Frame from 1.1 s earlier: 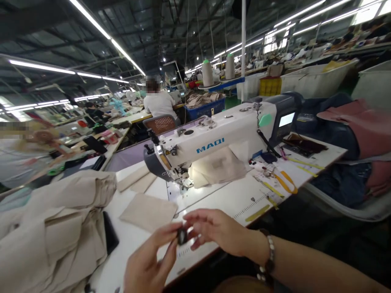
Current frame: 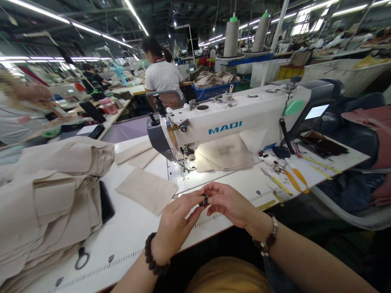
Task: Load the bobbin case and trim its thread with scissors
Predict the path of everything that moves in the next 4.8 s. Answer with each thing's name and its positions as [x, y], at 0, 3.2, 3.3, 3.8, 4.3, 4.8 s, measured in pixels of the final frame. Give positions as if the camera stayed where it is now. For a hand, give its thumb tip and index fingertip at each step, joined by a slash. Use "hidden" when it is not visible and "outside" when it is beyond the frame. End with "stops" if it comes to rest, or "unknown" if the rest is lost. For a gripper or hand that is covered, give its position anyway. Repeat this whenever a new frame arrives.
dark metal bobbin case: [205, 200] hidden [197, 211] [206, 200] [200, 201] [191, 200]
silver bobbin wound with thread: [227, 98] [213, 204] [215, 200] [208, 199] [201, 198] [190, 197]
right hand: [206, 202]/[202, 194] [214, 213]/[210, 206] [216, 207]/[212, 198] [215, 203]/[206, 198] [210, 206]/[200, 201] [210, 205]/[204, 208]

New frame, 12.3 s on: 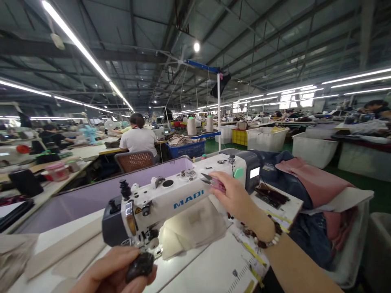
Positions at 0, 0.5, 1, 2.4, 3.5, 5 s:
dark metal bobbin case: hidden hidden [152, 279] outside [165, 289] [168, 291]
silver bobbin wound with thread: hidden hidden hidden outside [166, 281] [169, 284]
pink thread snips: [213, 182] [196, 178] [215, 221] [209, 276] outside outside
right hand: [212, 187]/[208, 174] [197, 180]/[193, 176] [217, 226]/[211, 219] [199, 273]/[195, 257] outside outside

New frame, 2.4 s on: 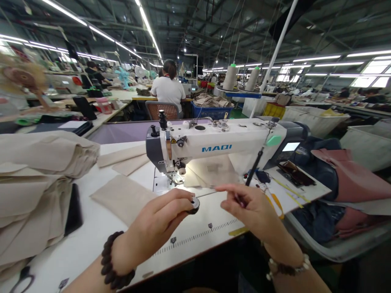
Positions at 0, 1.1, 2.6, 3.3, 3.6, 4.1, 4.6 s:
dark metal bobbin case: [193, 206] [192, 198] [193, 200] [184, 188] [186, 188] [177, 196] [188, 207]
silver bobbin wound with thread: [195, 203] [194, 194] [195, 197] hidden hidden hidden hidden
pink thread snips: [239, 200] [232, 221] [210, 206] [208, 198] [206, 194] [276, 186] [277, 176]
left hand: [186, 209]/[193, 210] [191, 197]/[197, 200] [189, 204]/[198, 199] [183, 191]/[185, 184] [185, 191]/[188, 185] [179, 201]/[177, 191] [190, 214]/[187, 201]
right hand: [220, 200]/[215, 190] [219, 223]/[215, 229] [213, 209]/[217, 215] [203, 203]/[207, 201] [194, 200]/[200, 200] [269, 191]/[268, 190] [284, 173]/[286, 172]

